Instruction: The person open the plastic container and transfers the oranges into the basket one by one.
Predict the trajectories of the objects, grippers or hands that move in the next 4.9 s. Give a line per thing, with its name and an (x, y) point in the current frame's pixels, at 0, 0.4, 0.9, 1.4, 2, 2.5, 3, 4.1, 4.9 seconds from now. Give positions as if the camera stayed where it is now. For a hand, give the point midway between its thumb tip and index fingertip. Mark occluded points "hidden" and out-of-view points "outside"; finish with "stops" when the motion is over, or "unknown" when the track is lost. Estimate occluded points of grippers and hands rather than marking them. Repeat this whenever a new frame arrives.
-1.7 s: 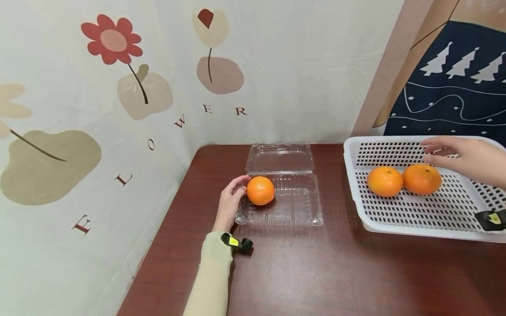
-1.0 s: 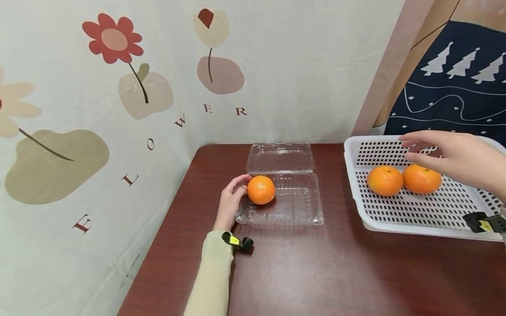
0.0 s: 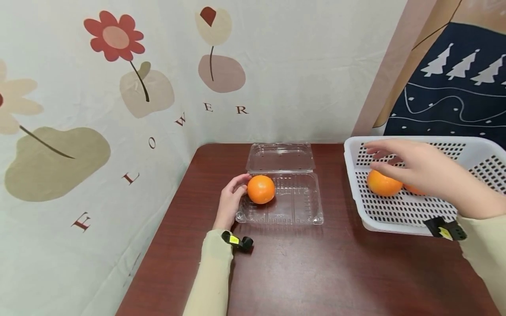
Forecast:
right hand: (363, 158) (343, 160) (322, 168) (306, 174) (298, 178) (288, 182) (279, 181) (276, 188) (271, 189)

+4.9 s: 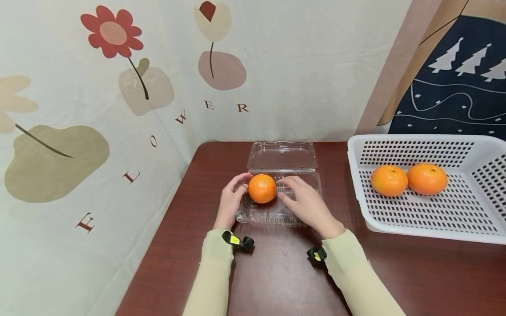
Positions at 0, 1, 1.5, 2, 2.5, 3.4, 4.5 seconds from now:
orange: (263, 189) (263, 189) (262, 189) (262, 189) (262, 192) (260, 202) (261, 206)
right hand: (271, 188) (262, 190) (260, 193) (259, 194) (262, 194) (255, 201) (253, 200)

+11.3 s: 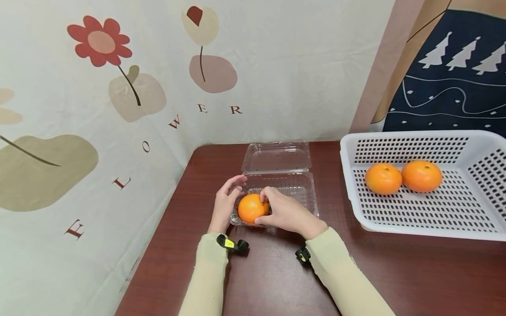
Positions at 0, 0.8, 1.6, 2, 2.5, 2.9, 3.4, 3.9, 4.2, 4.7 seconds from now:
right hand: (252, 214) (254, 210) (254, 212) (254, 212) (254, 210) (253, 209) (254, 211) (249, 204) (247, 203) (246, 206)

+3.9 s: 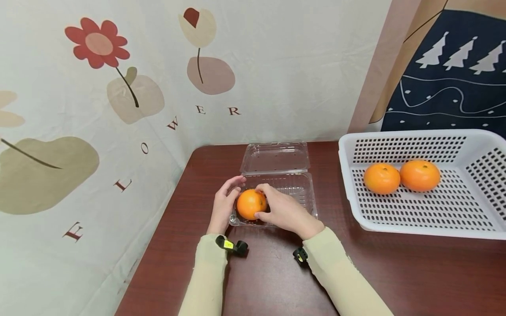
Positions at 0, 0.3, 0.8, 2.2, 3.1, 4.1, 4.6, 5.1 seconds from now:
orange: (251, 205) (252, 205) (252, 207) (253, 208) (256, 198) (267, 189) (270, 187) (272, 186)
right hand: (248, 204) (246, 204) (245, 207) (244, 209) (246, 198) (256, 189) (258, 185) (261, 184)

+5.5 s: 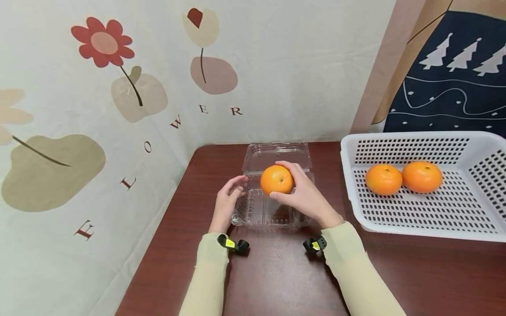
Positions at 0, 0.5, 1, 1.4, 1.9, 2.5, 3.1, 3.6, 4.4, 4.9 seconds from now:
orange: (277, 182) (279, 180) (280, 177) (282, 174) (287, 170) (285, 169) (285, 170) (284, 167) (283, 165) (289, 162)
right hand: (266, 179) (267, 179) (268, 176) (271, 172) (276, 167) (275, 166) (276, 166) (275, 165) (274, 163) (282, 159)

